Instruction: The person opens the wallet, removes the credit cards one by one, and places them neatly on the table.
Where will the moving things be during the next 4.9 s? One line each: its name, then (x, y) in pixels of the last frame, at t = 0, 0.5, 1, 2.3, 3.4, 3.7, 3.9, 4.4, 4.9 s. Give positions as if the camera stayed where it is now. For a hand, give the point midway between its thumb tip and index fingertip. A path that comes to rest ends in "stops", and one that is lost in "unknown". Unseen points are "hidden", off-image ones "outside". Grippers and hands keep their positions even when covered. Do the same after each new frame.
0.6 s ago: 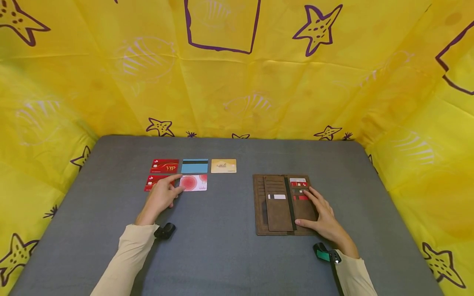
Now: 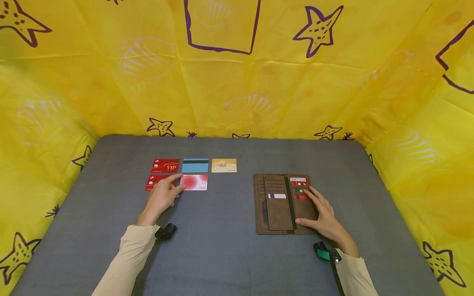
left hand: (179, 182) (189, 182) (206, 186) (252, 194) (271, 197) stops

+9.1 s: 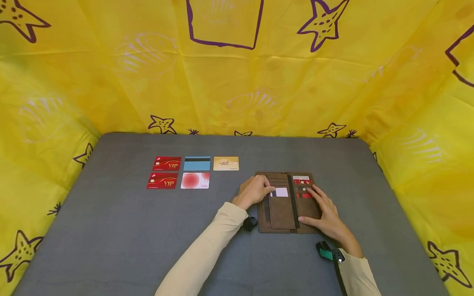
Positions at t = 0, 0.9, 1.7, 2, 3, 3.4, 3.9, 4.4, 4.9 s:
pale lilac card with black stripe: (279, 192) (279, 192) (279, 190) (279, 190) (279, 190) (279, 189) (276, 186) (269, 182) (267, 185)
left hand: (271, 192) (272, 189) (270, 183) (270, 183) (272, 187) (270, 185) (266, 177) (259, 174) (259, 182)

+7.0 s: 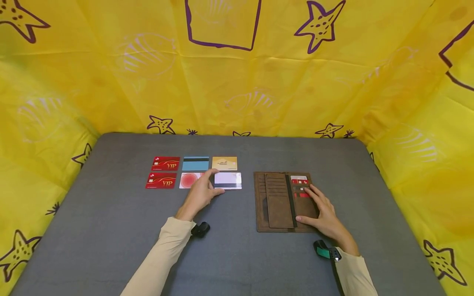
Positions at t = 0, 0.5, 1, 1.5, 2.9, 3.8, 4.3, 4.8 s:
left hand: (218, 182) (215, 181) (214, 180) (216, 182) (235, 179) (274, 190) (288, 193) (295, 197)

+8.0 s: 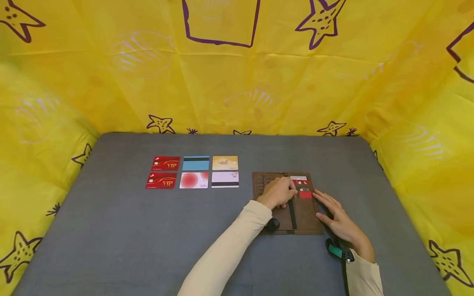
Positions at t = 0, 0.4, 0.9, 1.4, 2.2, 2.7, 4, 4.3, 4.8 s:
left hand: (295, 194) (295, 196) (295, 195) (294, 195) (296, 194) (295, 194) (297, 188) stops

